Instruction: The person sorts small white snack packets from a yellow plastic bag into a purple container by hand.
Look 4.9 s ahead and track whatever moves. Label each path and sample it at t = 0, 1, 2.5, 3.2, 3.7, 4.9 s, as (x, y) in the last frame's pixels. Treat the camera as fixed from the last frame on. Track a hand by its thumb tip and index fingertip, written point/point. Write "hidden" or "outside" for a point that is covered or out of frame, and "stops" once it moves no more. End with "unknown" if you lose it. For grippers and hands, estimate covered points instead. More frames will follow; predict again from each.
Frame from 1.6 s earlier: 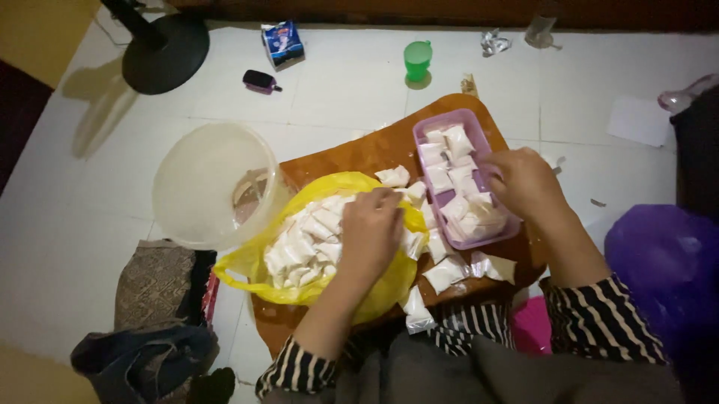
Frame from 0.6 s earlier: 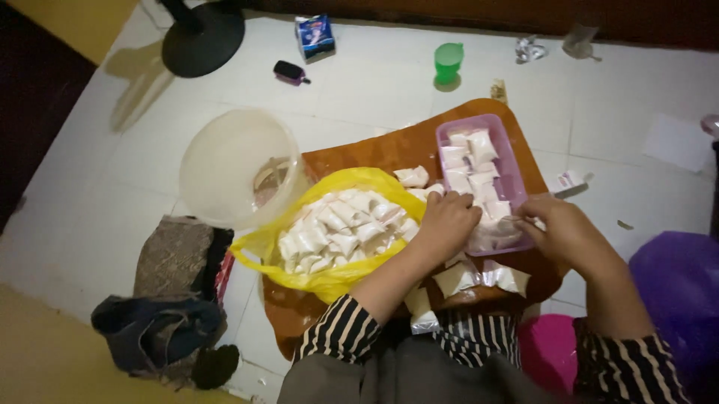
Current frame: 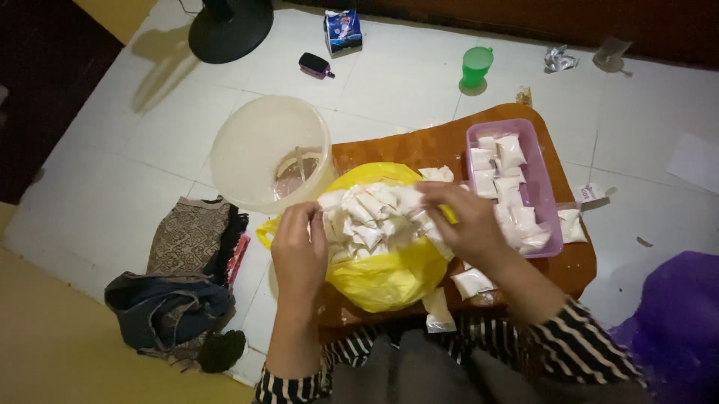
small white packet: (485, 184) (485, 184) hidden (317, 216) (333, 223) hidden
small white packet: (509, 191) (509, 191) hidden (365, 198) (363, 195) hidden
left hand: (317, 214)/(320, 209) (359, 219)/(361, 210) (483, 171)/(484, 171) (321, 222)/(314, 210) (340, 226)/(325, 212) (476, 164)/(475, 164)
right hand: (423, 205)/(421, 202) (523, 167)/(522, 160) (512, 171)/(499, 175) (371, 199)/(368, 192) (366, 205)/(364, 195) (493, 166)/(484, 154)

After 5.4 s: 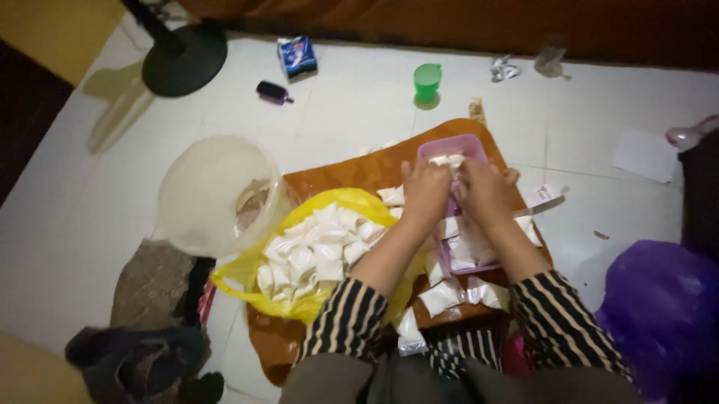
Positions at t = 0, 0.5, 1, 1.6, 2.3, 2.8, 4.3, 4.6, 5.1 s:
small white packet: (456, 176) (333, 235) (319, 246) hidden hidden hidden hidden hidden hidden
left hand: (443, 173)/(446, 178) (283, 252)/(278, 237) (284, 267)/(272, 248) (447, 214)/(448, 208) (444, 220)/(447, 221) (395, 227)/(393, 194) (454, 193)/(456, 181) (439, 184)/(444, 168) (446, 184)/(442, 191)
right hand: (457, 184)/(461, 170) (340, 242)/(330, 232) (322, 266)/(318, 265) (475, 204)/(467, 187) (466, 195)/(461, 197) (443, 187)/(445, 171) (462, 177)/(459, 158) (447, 163)/(458, 156) (458, 187)/(451, 190)

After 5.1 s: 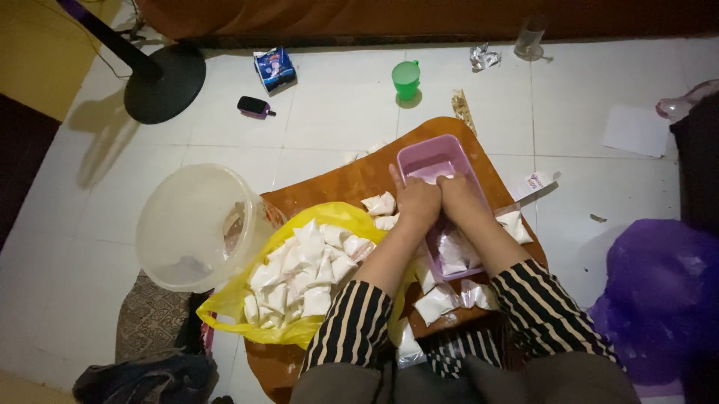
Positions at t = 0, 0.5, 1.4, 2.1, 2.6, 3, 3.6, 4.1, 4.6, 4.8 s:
small white packet: hidden hidden hidden hidden (451, 245) (451, 245) (451, 245) (457, 229) (461, 219) (460, 221)
left hand: (434, 188)/(431, 195) (430, 205)/(424, 203) (291, 304)/(277, 285) (451, 246)/(456, 241) (440, 238)/(445, 241) (381, 260)/(383, 254) (302, 299)/(300, 293) (321, 309)/(326, 287) (448, 241)/(450, 240) (443, 245)/(448, 235)
right hand: (446, 190)/(440, 193) (441, 197)/(448, 186) (368, 244)/(361, 226) (484, 236)/(482, 238) (491, 240)/(485, 227) (457, 239)/(454, 232) (300, 288)/(293, 283) (422, 235)/(409, 223) (467, 229)/(462, 221) (472, 226)/(465, 227)

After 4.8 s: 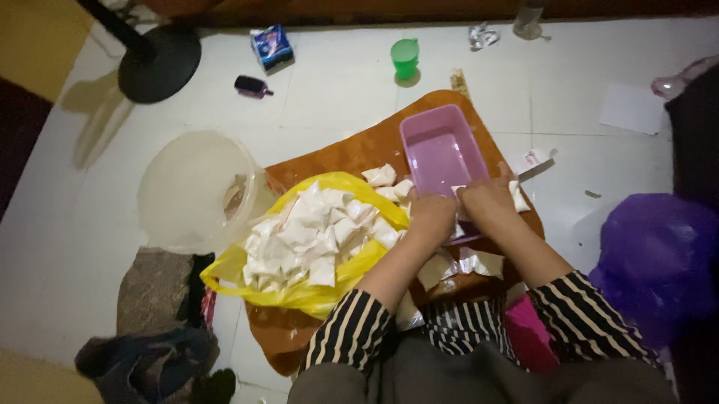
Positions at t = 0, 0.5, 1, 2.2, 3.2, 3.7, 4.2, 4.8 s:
small white packet: hidden (453, 217) (453, 217) hidden (442, 203) (431, 171) (280, 215) hidden
small white packet: (458, 192) (441, 167) (276, 219) hidden hidden hidden hidden hidden
small white packet: (402, 189) (402, 189) (402, 189) (402, 189) (385, 184) (372, 181) (264, 228) hidden
left hand: (441, 216)/(446, 207) (428, 215)/(424, 216) (259, 255)/(254, 247) (221, 284)/(208, 281) (399, 190)/(403, 189) (368, 199)/(365, 183) (272, 253)/(265, 230) (262, 255)/(260, 230)
right hand: (470, 198)/(463, 199) (456, 178)/(450, 167) (292, 227)/(278, 221) (397, 202)/(394, 179) (453, 206)/(449, 199) (440, 182)/(438, 166) (291, 222)/(277, 213) (343, 196)/(328, 176)

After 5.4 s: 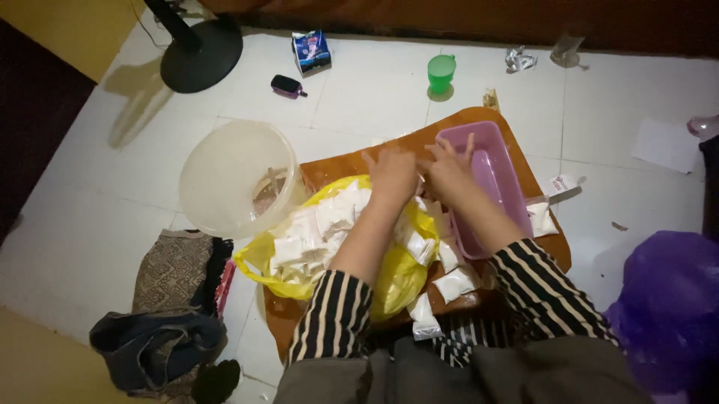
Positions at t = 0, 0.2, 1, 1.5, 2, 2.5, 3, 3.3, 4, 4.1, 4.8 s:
small white packet: (410, 182) (410, 182) (430, 168) (403, 165) (345, 215) (342, 218) (345, 211) (345, 211) hidden hidden hidden
left hand: (408, 173)/(409, 163) (398, 185)/(399, 174) (404, 174)/(410, 175) (352, 186)/(346, 173) (318, 245)/(319, 239) (322, 244)/(322, 237) (328, 242)/(322, 235) (306, 270)/(296, 262) (266, 287)/(254, 288) (267, 291)/(256, 290) (226, 302)/(210, 310)
right hand: (425, 183)/(417, 166) (423, 190)/(421, 172) (436, 164)/(442, 167) (415, 162)/(415, 161) (360, 224)/(359, 219) (361, 228)/(361, 222) (441, 178)/(438, 168) (446, 228)/(442, 213) (431, 233)/(429, 227) (432, 230)/(428, 224) (424, 211)/(415, 206)

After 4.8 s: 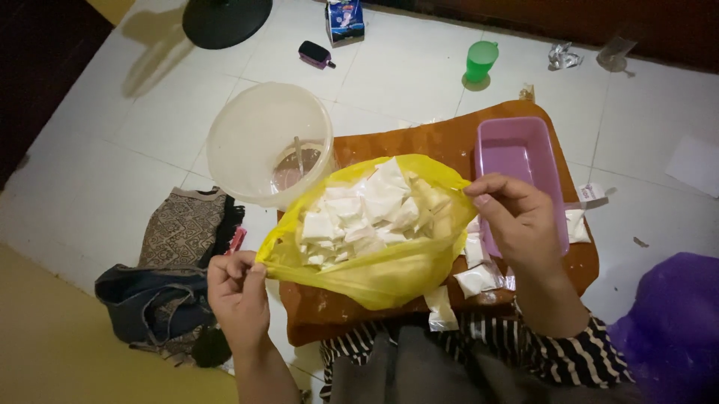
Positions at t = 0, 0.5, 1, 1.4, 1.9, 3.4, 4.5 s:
purple rectangular container: (521, 187) (521, 187) (521, 187) (528, 178) (524, 143) (527, 156) (527, 156)
small white packet: (576, 226) (576, 226) (576, 226) (576, 226) (576, 226) (404, 175) hidden
left hand: (256, 270)/(240, 276) (256, 266)/(240, 268) (482, 293)/(481, 277) (509, 247)/(503, 237) (498, 212)/(499, 179) (357, 209)/(359, 197) (347, 232)/(345, 223)
right hand: (479, 199)/(470, 193) (457, 194)/(448, 173) (548, 208)/(554, 188) (561, 204)/(567, 197) (576, 169)/(580, 158) (427, 187)/(412, 176) (436, 203)/(424, 207)

